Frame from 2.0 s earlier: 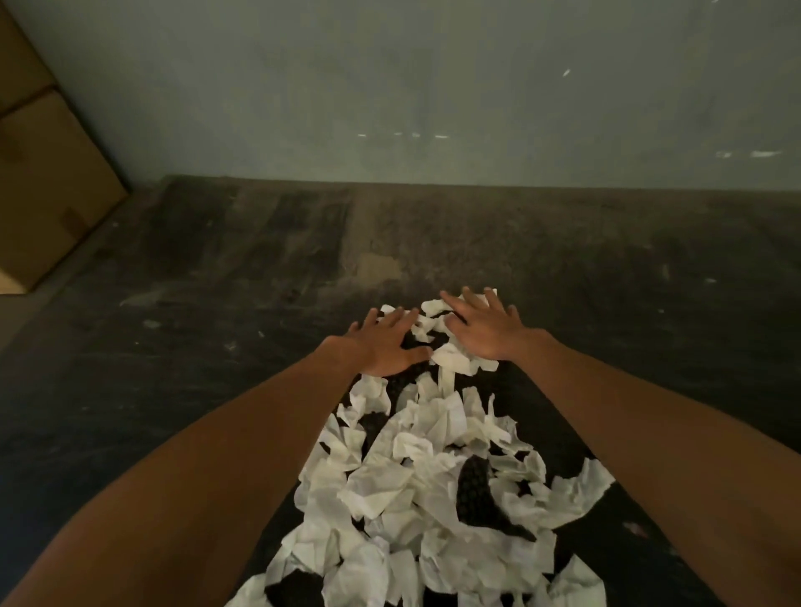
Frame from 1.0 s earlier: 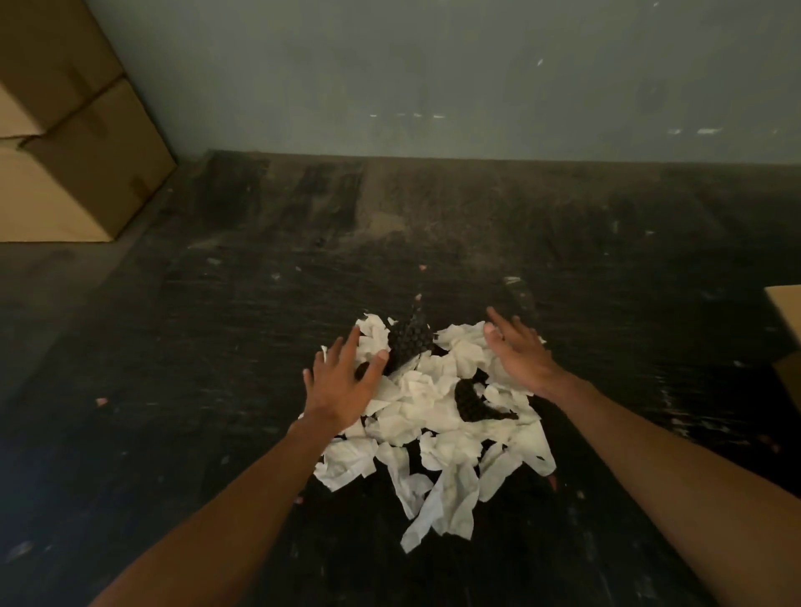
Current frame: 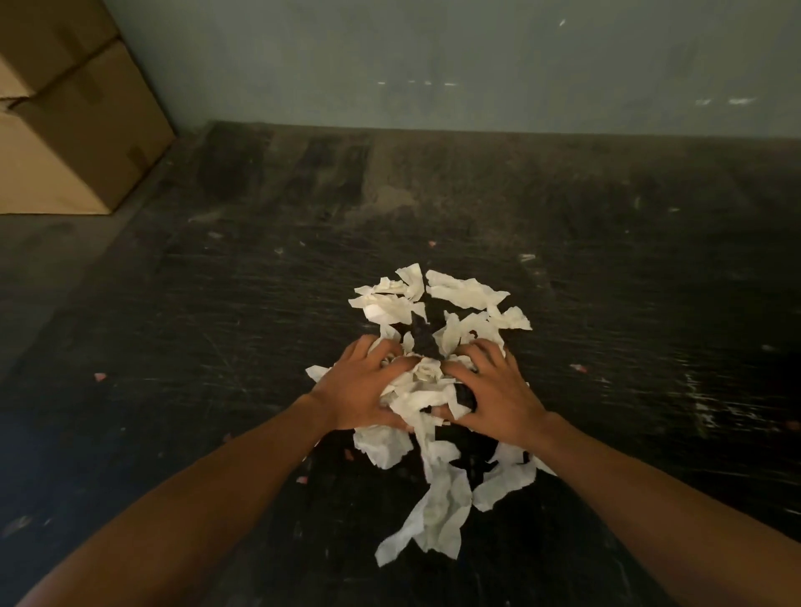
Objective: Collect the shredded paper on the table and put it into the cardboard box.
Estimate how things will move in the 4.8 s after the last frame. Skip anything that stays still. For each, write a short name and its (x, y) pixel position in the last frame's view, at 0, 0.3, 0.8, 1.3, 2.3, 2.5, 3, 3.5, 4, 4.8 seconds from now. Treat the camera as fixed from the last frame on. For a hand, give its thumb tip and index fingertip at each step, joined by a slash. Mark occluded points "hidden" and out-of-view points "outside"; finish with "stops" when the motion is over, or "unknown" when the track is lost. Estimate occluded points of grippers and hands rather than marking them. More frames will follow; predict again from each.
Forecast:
handful of white shredded paper: (398, 390) (400, 394) (391, 367) (394, 402) (508, 308) (624, 272) outside outside outside outside
handful of white and black shredded paper: (457, 382) (451, 391) (480, 369) (493, 434) (675, 333) outside outside outside outside outside
left hand: (411, 426)/(417, 357) (404, 399)/(417, 365) (385, 383)/(383, 352) (436, 440)/(370, 376) (506, 349)/(502, 319) (637, 320)/(629, 281) outside outside outside outside
right hand: (438, 416)/(439, 368) (452, 409)/(445, 373) (482, 393)/(481, 379) (495, 470)/(492, 416) (694, 389)/(704, 337) outside outside outside outside outside

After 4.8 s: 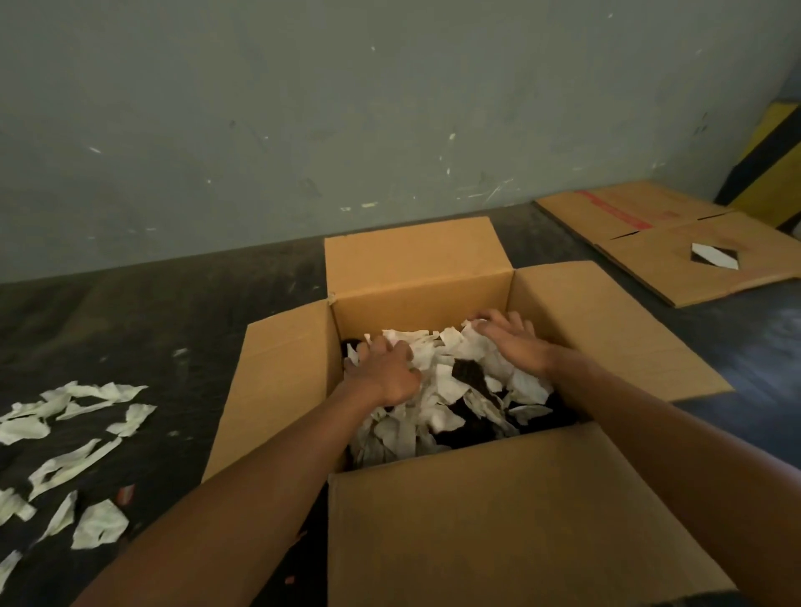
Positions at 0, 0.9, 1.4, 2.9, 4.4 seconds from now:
left hand: (421, 371)/(410, 358) (410, 431)/(418, 414) (442, 439)/(415, 381) outside outside
right hand: (470, 325)/(468, 319) (472, 418)/(463, 420) (472, 435)/(463, 373) outside/(10, 485) (32, 458)/(72, 388)

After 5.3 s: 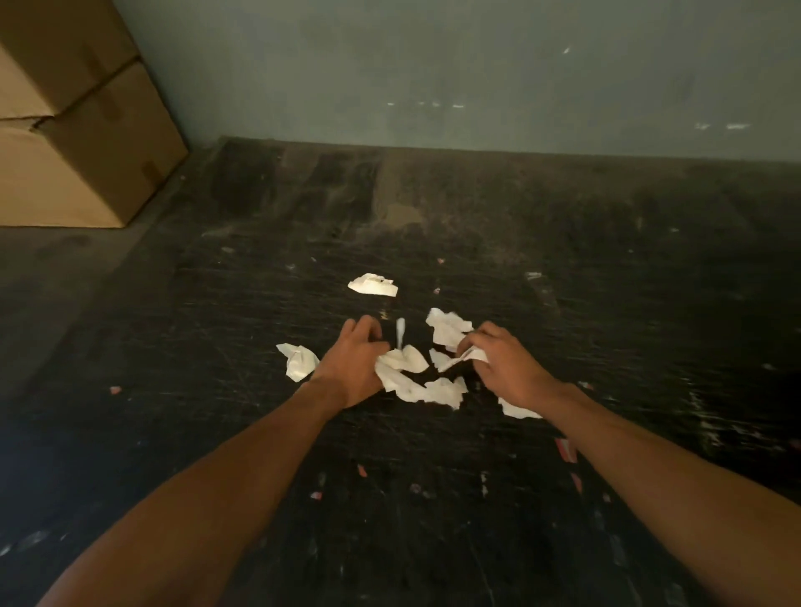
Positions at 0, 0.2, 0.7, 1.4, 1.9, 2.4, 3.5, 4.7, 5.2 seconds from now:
small bunch of white paper scraps: (398, 369) (362, 369) (348, 380) (417, 378) (415, 380) (389, 302) (470, 345) (738, 432) outside
small bunch of white paper scraps: (458, 348) (499, 377) (470, 398) (477, 331) (456, 344) (453, 349) (525, 386) outside hidden
left hand: (386, 374)/(389, 349) (345, 378)/(356, 338) (332, 401)/(334, 354) (407, 394)/(401, 349) (393, 380)/(406, 342) (382, 296)/(387, 280) (447, 333)/(453, 321) (685, 403)/(701, 398) outside
right hand: (474, 363)/(454, 352) (512, 392)/(491, 376) (475, 436)/(463, 397) (493, 364)/(481, 318) (467, 365)/(453, 329) (467, 363)/(453, 330) (540, 422)/(534, 388) outside unknown

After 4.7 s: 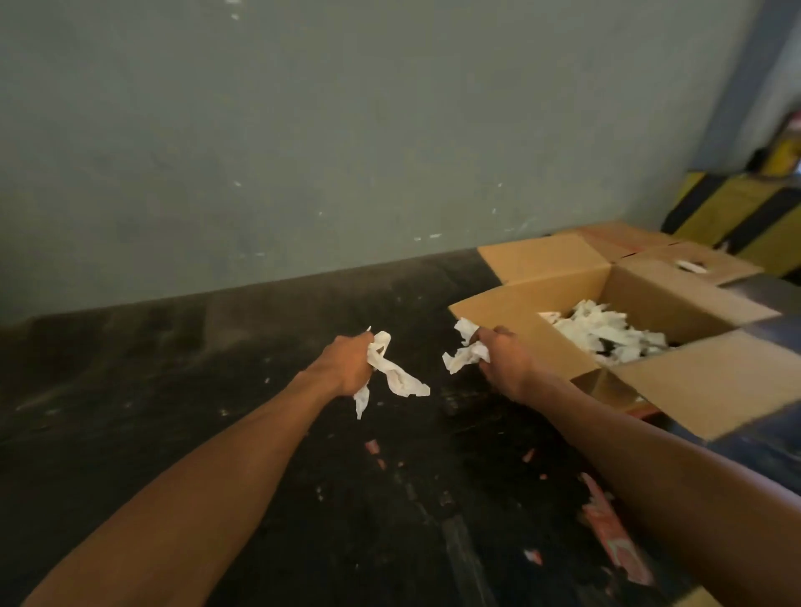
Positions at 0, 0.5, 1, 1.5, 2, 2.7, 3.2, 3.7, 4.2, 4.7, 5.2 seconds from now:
small bunch of white paper scraps: (386, 368) (579, 304) (591, 277) (564, 305) (582, 306) hidden hidden hidden hidden hidden hidden
small bunch of white paper scraps: (467, 350) (710, 293) (674, 277) (598, 294) (604, 300) hidden hidden hidden hidden hidden hidden
left hand: (362, 364)/(369, 360) (565, 297)/(574, 305) (582, 274)/(574, 276) (568, 311)/(548, 299) (616, 302)/(560, 298) (630, 368)/(582, 325) (631, 371)/(579, 332) (615, 348)/(566, 324) (616, 346)/(565, 326) (619, 357)/(582, 333) (611, 326)/(581, 318)
right hand: (480, 361)/(471, 338) (710, 311)/(697, 297) (674, 289)/(666, 275) (600, 308)/(592, 295) (594, 286)/(577, 288) (624, 350)/(596, 322) (631, 366)/(591, 332) (593, 330)/(575, 318) (590, 332)/(574, 322) (614, 351)/(593, 335) (625, 320)/(605, 313)

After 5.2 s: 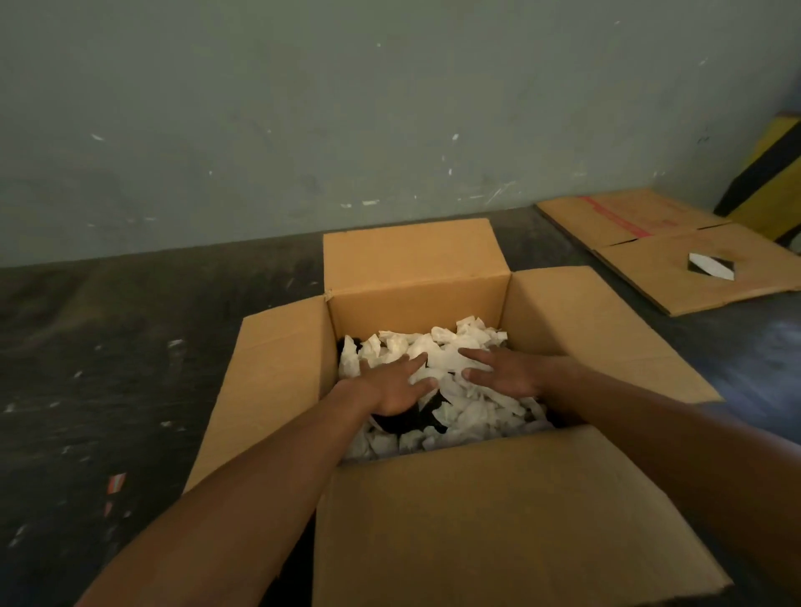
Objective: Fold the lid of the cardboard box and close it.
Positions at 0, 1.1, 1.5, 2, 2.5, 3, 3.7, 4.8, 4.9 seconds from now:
cardboard box with red print: (444, 413) (444, 413) (443, 417) (452, 422) (458, 419) (460, 423) (447, 401) (447, 379) (445, 380)
left hand: (436, 377)/(423, 353) (306, 442)/(246, 408) (250, 426)/(161, 424) (340, 399)/(327, 345) (391, 460)/(407, 428) (321, 528)/(379, 441) (348, 412)/(295, 357) (353, 358)/(319, 337) (355, 358)/(321, 337)
right hand: (459, 372)/(460, 349) (609, 424)/(628, 399) (605, 404)/(637, 398) (620, 403)/(704, 407) (561, 407)/(554, 378) (608, 494)/(539, 420) (573, 389)/(588, 358) (484, 241)/(513, 248) (507, 227)/(513, 245)

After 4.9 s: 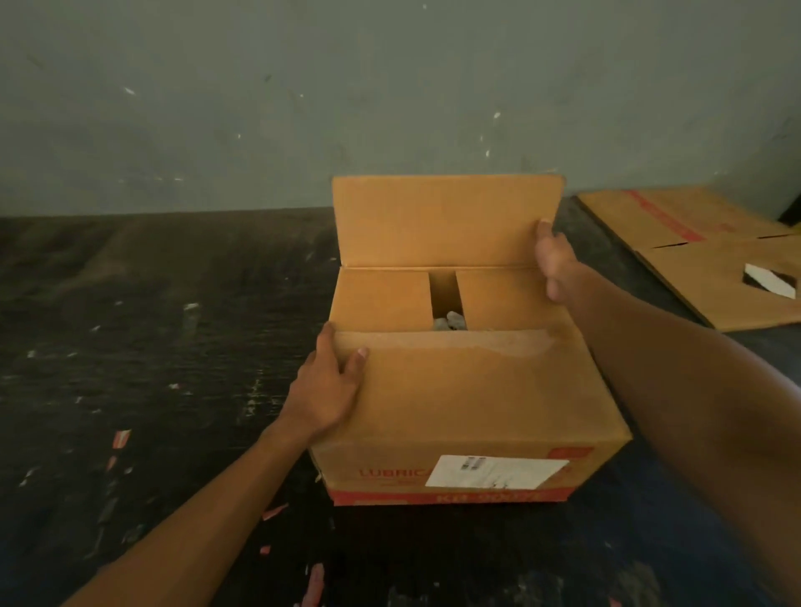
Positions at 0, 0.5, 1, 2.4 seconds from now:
cardboard box with red print: (457, 375) (461, 394) (417, 399) (241, 414)
left hand: (363, 344)/(330, 318) (355, 345)/(313, 294) (309, 350)/(308, 319) (141, 377)/(134, 327)
right hand: (544, 217)/(548, 238) (561, 317)/(549, 298) (508, 322)/(510, 299) (315, 378)/(335, 337)

